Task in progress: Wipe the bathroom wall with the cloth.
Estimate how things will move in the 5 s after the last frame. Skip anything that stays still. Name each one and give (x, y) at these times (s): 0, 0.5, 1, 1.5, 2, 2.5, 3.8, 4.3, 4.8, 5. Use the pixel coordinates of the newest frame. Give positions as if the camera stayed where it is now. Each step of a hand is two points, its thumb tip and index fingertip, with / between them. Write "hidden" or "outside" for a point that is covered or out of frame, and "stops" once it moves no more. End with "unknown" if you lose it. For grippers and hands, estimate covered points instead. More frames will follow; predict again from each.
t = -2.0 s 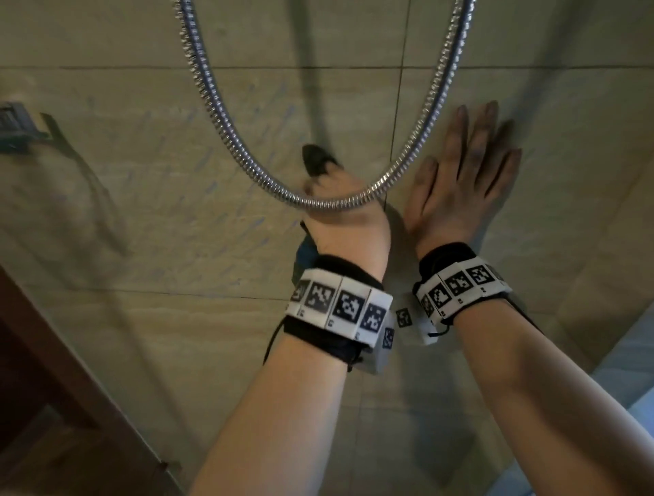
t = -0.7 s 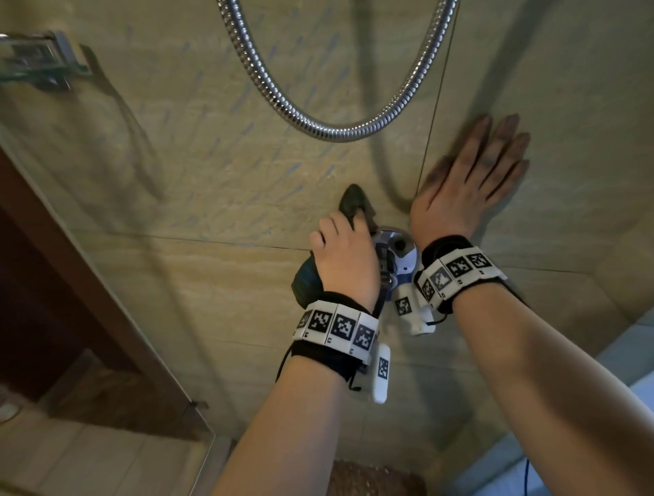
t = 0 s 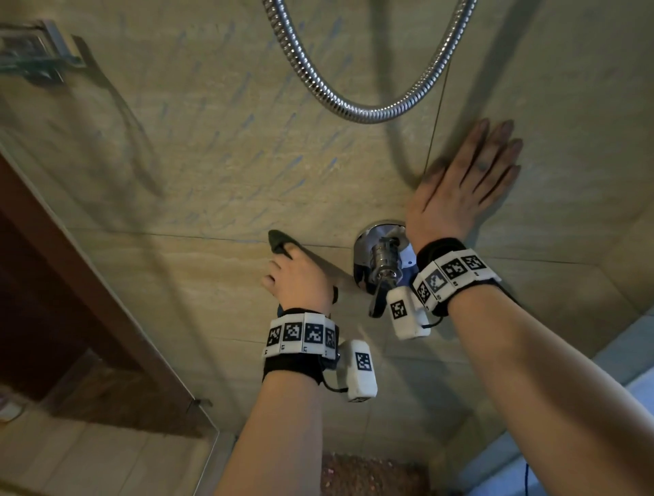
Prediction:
dark green cloth: (280, 242) (311, 211) (364, 167) (323, 190) (329, 166) (356, 142) (325, 139) (357, 101) (339, 99) (315, 158)
left hand: (308, 269)/(281, 242) (338, 243)/(312, 207) (369, 215)/(365, 171) (367, 216)/(326, 185) (368, 211)/(332, 172) (409, 177)/(362, 140) (376, 170)/(337, 147) (402, 141)/(376, 118) (376, 142)/(357, 120) (364, 182)/(318, 153)
right hand: (442, 162)/(486, 131) (439, 163)/(483, 132) (438, 167)/(482, 134) (437, 168)/(480, 136) (436, 169)/(481, 138) (441, 163)/(476, 136) (437, 171)/(477, 138) (437, 168)/(477, 137) (439, 174)/(481, 140) (437, 174)/(475, 142)

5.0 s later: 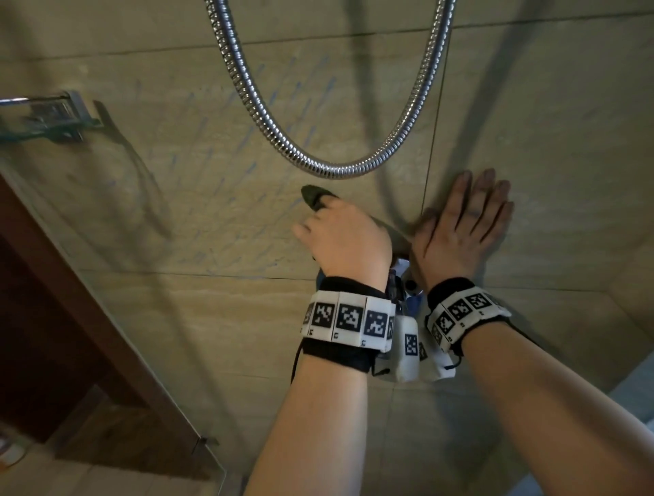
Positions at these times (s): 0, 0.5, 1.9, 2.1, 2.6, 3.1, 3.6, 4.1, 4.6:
dark green cloth: (316, 197) (369, 60) (331, 52) (306, 107) (311, 221) (283, 237) (266, 225) (274, 242) (305, 254)
left hand: (364, 219)/(318, 193) (384, 119)/(366, 83) (369, 105)/(336, 82) (351, 143)/(310, 118) (351, 245)/(320, 225) (322, 258)/(281, 227) (283, 253)/(259, 207) (282, 265)/(275, 229) (304, 279)/(308, 251)
right hand: (434, 209)/(469, 177) (430, 211)/(471, 174) (431, 210)/(467, 177) (431, 210)/(468, 175) (428, 212)/(470, 175) (373, 213)/(378, 160) (347, 175)/(356, 129) (347, 173)/(364, 130) (353, 178)/(376, 142)

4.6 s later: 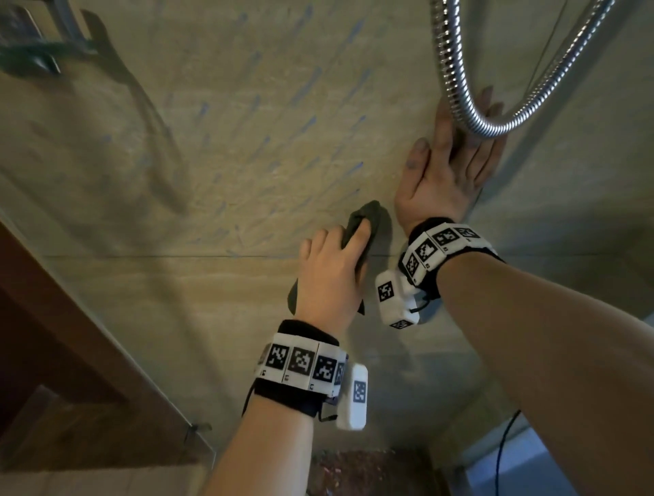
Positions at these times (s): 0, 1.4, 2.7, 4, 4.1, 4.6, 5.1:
dark green cloth: (360, 229) (364, 209) (304, 243) (298, 252) (276, 261) (307, 263) (254, 264)
left hand: (361, 257)/(362, 225) (365, 250)/(366, 229) (323, 285)/(306, 250) (315, 308)/(302, 266) (297, 293)/(279, 262) (324, 294)/(307, 261) (275, 290)/(255, 262)

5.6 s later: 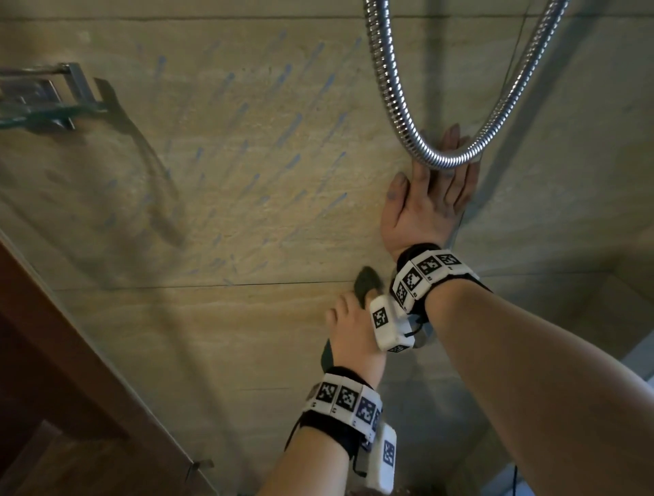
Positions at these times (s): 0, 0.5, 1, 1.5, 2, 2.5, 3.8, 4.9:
dark green cloth: (365, 285) (287, 294) (337, 308) (332, 288) (348, 290) (357, 315) (321, 301) (323, 282)
left hand: (377, 357)/(371, 324) (304, 321)/(291, 284) (319, 249)/(316, 232) (300, 225)/(317, 219) (322, 236)/(343, 221) (320, 247)/(345, 249) (287, 251)/(298, 252) (294, 223)/(290, 226)
right hand: (406, 172)/(427, 135) (403, 173)/(427, 133) (408, 174)/(418, 121) (397, 180)/(411, 133) (363, 200)/(336, 228) (394, 277)/(360, 262) (387, 204)/(365, 196) (398, 165)/(421, 118)

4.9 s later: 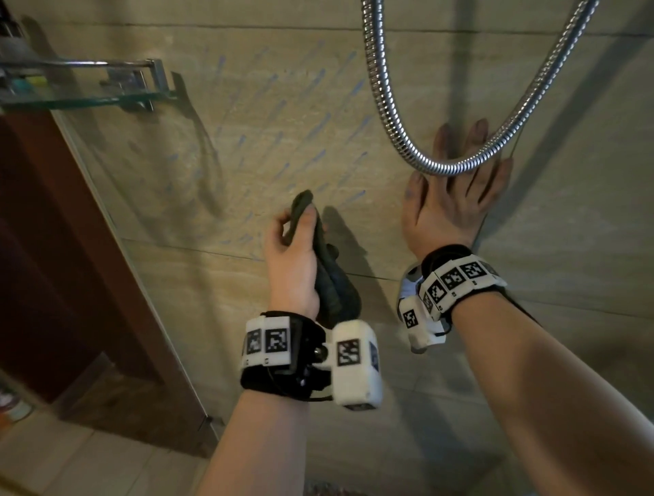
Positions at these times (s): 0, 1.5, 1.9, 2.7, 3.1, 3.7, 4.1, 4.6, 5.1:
dark green cloth: (327, 268) (312, 227) (331, 221) (291, 250) (366, 244) (339, 223) (338, 199) (354, 188) (319, 188)
left hand: (309, 210)/(306, 213) (339, 259)/(310, 229) (342, 262)/(322, 218) (313, 275)/(283, 241) (379, 287)/(365, 242) (348, 268)/(335, 214) (340, 243)/(331, 184) (360, 233)/(347, 176) (346, 225)/(310, 178)

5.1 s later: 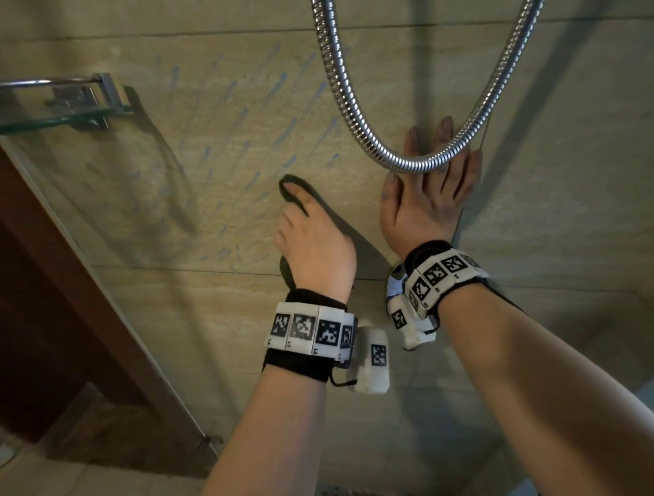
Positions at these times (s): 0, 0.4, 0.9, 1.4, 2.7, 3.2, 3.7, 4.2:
dark green cloth: (293, 194) (281, 222) (339, 180) (340, 167) (308, 175) (315, 159) (291, 195) (320, 141)
left hand: (325, 229)/(283, 185) (324, 242)/(272, 210) (337, 218)/(350, 160) (351, 204)/(338, 151) (346, 202)/(303, 162) (327, 202)/(305, 160) (313, 250)/(283, 204) (321, 184)/(314, 136)
right hand: (393, 171)/(419, 129) (392, 171)/(417, 130) (392, 170)/(419, 129) (394, 167)/(420, 128) (394, 170)/(420, 130) (394, 170)/(419, 129) (378, 150)/(405, 104) (368, 144)/(399, 91)

